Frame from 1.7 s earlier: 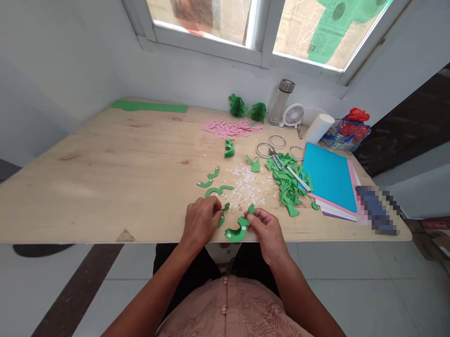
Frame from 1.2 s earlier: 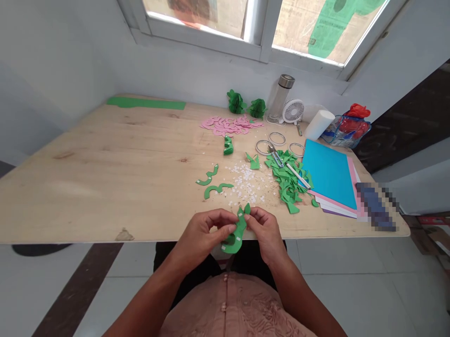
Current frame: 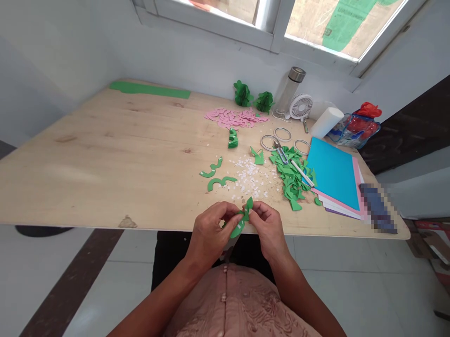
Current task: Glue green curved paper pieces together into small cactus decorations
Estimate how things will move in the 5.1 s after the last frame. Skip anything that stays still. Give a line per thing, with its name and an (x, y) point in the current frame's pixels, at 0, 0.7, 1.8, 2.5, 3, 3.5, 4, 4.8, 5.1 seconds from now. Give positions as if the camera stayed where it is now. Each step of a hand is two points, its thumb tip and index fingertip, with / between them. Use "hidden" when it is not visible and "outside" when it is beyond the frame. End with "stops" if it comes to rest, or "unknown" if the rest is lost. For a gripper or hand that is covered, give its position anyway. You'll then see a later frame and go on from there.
left hand: (239, 215)/(239, 219) (239, 216)/(239, 219) (235, 210)/(231, 213) (233, 211)/(231, 216) (234, 211)/(232, 216) (235, 212)/(233, 215) (235, 213)/(234, 205) (234, 214)/(238, 197) (235, 213)/(238, 197)

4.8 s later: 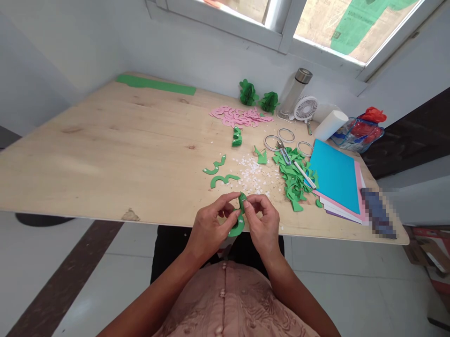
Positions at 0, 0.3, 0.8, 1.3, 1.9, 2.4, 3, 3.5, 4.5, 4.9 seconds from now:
stack of green curved paper pieces: (240, 219) (240, 219) (241, 220) (242, 220) (242, 222) (243, 227) (247, 238) (252, 249) (258, 268) (252, 259)
left hand: (237, 212)/(241, 196) (238, 211)/(241, 196) (239, 211)/(242, 197) (239, 213)/(243, 198) (240, 215)/(243, 199) (241, 218)/(242, 198) (245, 228)/(247, 204) (251, 241)/(253, 213) (257, 268)/(258, 255) (251, 259)/(246, 242)
right hand: (246, 202)/(245, 204) (246, 201)/(245, 205) (247, 202)/(246, 205) (248, 203)/(247, 207) (247, 204)/(251, 201) (245, 210)/(246, 200) (250, 212)/(251, 214) (260, 224)/(257, 226) (267, 235)/(263, 238) (268, 248)/(254, 246)

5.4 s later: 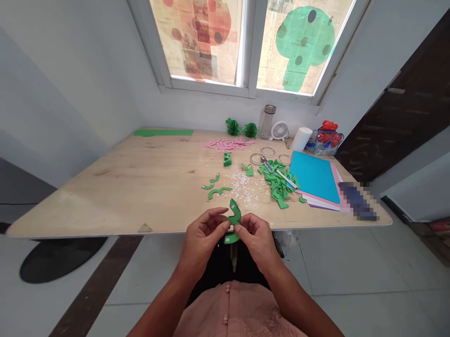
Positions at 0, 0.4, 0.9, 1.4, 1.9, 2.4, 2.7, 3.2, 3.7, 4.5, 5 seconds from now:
stack of green curved paper pieces: (233, 221) (232, 213) (226, 205) (228, 204) (229, 211) (224, 217) (223, 218) (219, 216) (222, 217) (227, 218) (227, 216)
left hand: (231, 222)/(228, 212) (233, 212)/(231, 214) (223, 202)/(222, 205) (225, 209)/(221, 200) (229, 210)/(225, 203) (223, 210)/(222, 209) (223, 212)/(221, 210) (218, 210)/(216, 212) (221, 212)/(219, 212) (225, 216)/(224, 214) (227, 217)/(226, 211)
right hand: (234, 226)/(236, 230) (234, 222)/(234, 219) (229, 219)/(229, 208) (230, 209)/(233, 206) (237, 206)/(231, 205) (234, 218)/(229, 211) (233, 221)/(228, 214) (231, 223)/(224, 217) (232, 219)/(227, 216) (231, 218)/(233, 218) (232, 216)/(231, 215)

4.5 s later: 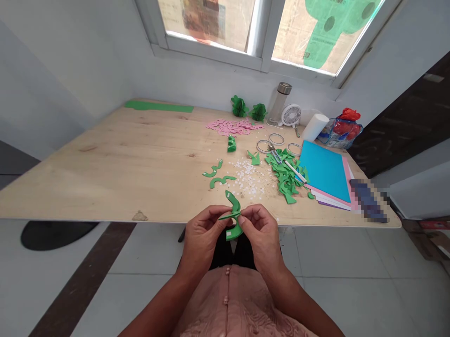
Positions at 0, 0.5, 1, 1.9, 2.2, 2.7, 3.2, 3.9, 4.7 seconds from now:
right hand: (239, 218)/(242, 218) (240, 216)/(239, 214) (241, 218)/(238, 216) (239, 217)/(237, 218) (241, 218)/(238, 221) (240, 217)/(237, 221) (241, 214)/(237, 218) (248, 204)/(248, 206) (244, 215)/(235, 199)

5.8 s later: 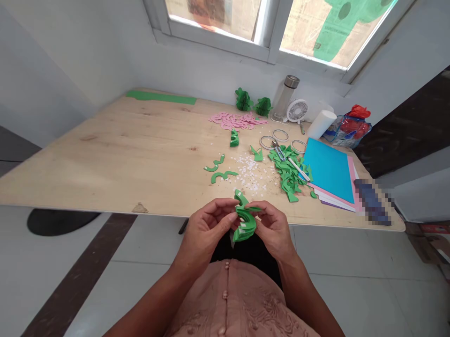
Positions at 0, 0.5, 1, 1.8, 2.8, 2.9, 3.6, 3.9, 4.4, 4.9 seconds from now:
stack of green curved paper pieces: (244, 219) (243, 220) (242, 219) (238, 218) (234, 220) (234, 220) (244, 213) (242, 212) (232, 208) (227, 211)
left hand: (239, 214)/(240, 205) (239, 216)/(239, 209) (240, 214)/(238, 207) (238, 212)/(236, 207) (237, 212)/(232, 208) (237, 213)/(233, 209) (241, 224)/(243, 211) (243, 222)/(243, 207) (236, 213)/(238, 204) (231, 214)/(236, 204)
right hand: (247, 219)/(245, 210) (249, 220)/(245, 213) (248, 221)/(242, 212) (251, 222)/(237, 214) (244, 226)/(235, 215) (244, 228)/(234, 216) (249, 220)/(251, 234) (248, 219)/(243, 219) (237, 219)/(236, 210) (237, 220)/(232, 215)

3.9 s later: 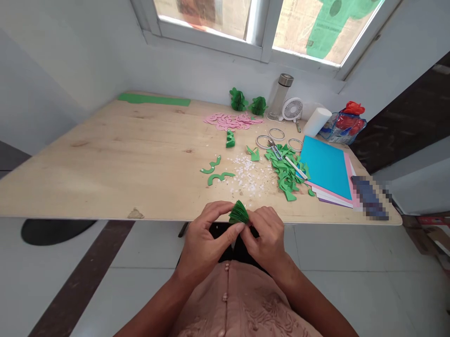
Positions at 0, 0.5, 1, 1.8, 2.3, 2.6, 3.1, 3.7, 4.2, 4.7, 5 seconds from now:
stack of green curved paper pieces: (239, 213) (228, 210) (223, 213) (227, 214) (227, 216) (228, 216) (228, 217) stops
left hand: (240, 224)/(239, 209) (232, 215)/(234, 206) (227, 217)/(232, 206) (227, 217)/(232, 206) (229, 218)/(236, 206) (229, 219)/(236, 206) (228, 221)/(237, 208) (229, 227)/(237, 216) (231, 229)/(237, 211) (230, 228)/(237, 219) (227, 227)/(231, 221)
right hand: (245, 221)/(240, 221) (234, 221)/(232, 212) (233, 223)/(228, 217) (238, 221)/(228, 220) (237, 226)/(228, 218) (234, 229)/(229, 216) (232, 231)/(229, 220) (229, 234)/(226, 226) (230, 233)/(227, 231) (232, 231)/(228, 226) (228, 237)/(226, 226)

